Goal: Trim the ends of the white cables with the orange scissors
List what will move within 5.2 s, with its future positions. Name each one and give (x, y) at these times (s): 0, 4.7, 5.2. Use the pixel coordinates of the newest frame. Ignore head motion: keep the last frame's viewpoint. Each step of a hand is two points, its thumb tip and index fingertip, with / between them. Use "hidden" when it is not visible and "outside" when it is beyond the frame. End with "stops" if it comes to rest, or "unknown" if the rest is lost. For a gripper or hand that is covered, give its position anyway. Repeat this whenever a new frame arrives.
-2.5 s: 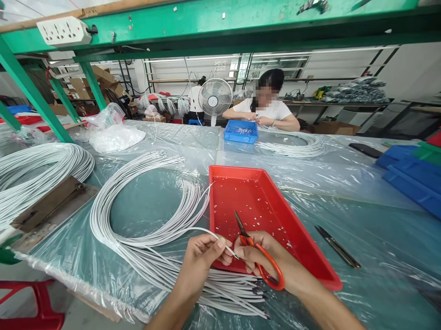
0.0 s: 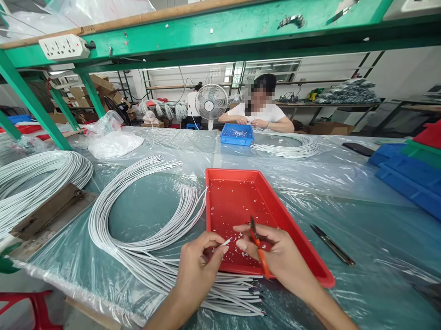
white cable: (222, 245) (186, 233) (186, 233)
left hand: (226, 245)/(227, 245) (208, 246)/(220, 265) (207, 244)/(216, 263)

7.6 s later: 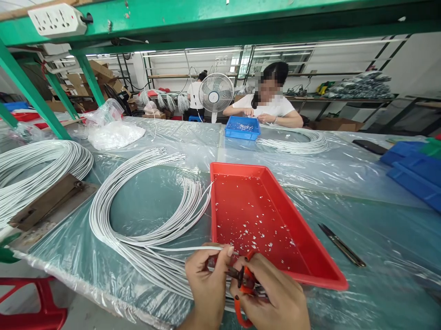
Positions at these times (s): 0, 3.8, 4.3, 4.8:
orange-handled scissors: (243, 284) hidden (259, 286) (251, 280)
white cable: (193, 248) (196, 236) (195, 257) (195, 261)
left hand: (229, 247)/(231, 255) (229, 251)/(234, 267) (227, 258)/(229, 258) (227, 261)/(232, 260)

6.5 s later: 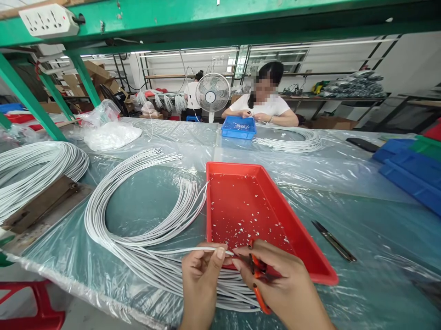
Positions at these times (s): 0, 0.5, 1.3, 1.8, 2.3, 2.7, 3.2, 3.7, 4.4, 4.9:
orange-handled scissors: (258, 273) (264, 270) (265, 293) (264, 260) (256, 240) (255, 234) (257, 245) (253, 249) (255, 244) (263, 255)
white cable: (194, 248) (193, 250) (190, 245) (183, 250) (228, 231) (228, 231) (229, 231) (230, 233) (229, 231) (231, 235)
left hand: (225, 247)/(228, 250) (226, 253)/(232, 253) (218, 249)/(231, 259) (228, 259)/(238, 244) (230, 234)/(237, 229) (231, 234)/(236, 231) (229, 237)/(237, 229) (227, 240)/(235, 235) stops
right hand: (242, 262)/(238, 265) (235, 267)/(237, 273) (236, 277)/(235, 277) (240, 244)/(241, 255) (232, 233)/(231, 225) (236, 229)/(235, 230) (233, 237)/(234, 233) (244, 242)/(245, 247) (245, 235)/(245, 238) (247, 239)/(240, 239)

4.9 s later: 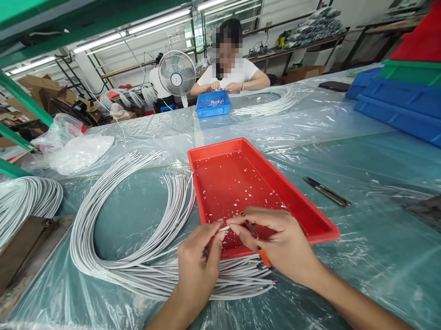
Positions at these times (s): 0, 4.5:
white cable: (222, 230) (176, 230)
left hand: (220, 237)/(227, 225) (201, 238)/(213, 249)

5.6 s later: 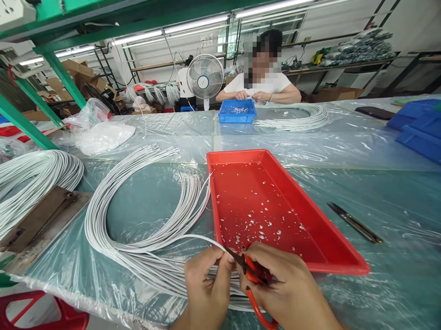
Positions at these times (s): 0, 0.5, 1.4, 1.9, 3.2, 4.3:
orange-handled scissors: (252, 278) (259, 271) (248, 274) (264, 258) (264, 285) (267, 277)
left hand: (230, 254)/(240, 270) (228, 249)/(245, 258) (233, 249)/(240, 273) (232, 246)/(247, 255) (235, 243)/(242, 273) (225, 236)/(239, 258)
right hand: (255, 274)/(261, 289) (250, 258)/(260, 273) (259, 272)/(267, 280) (263, 249)/(272, 257) (266, 268)/(251, 279) (270, 261)/(246, 260)

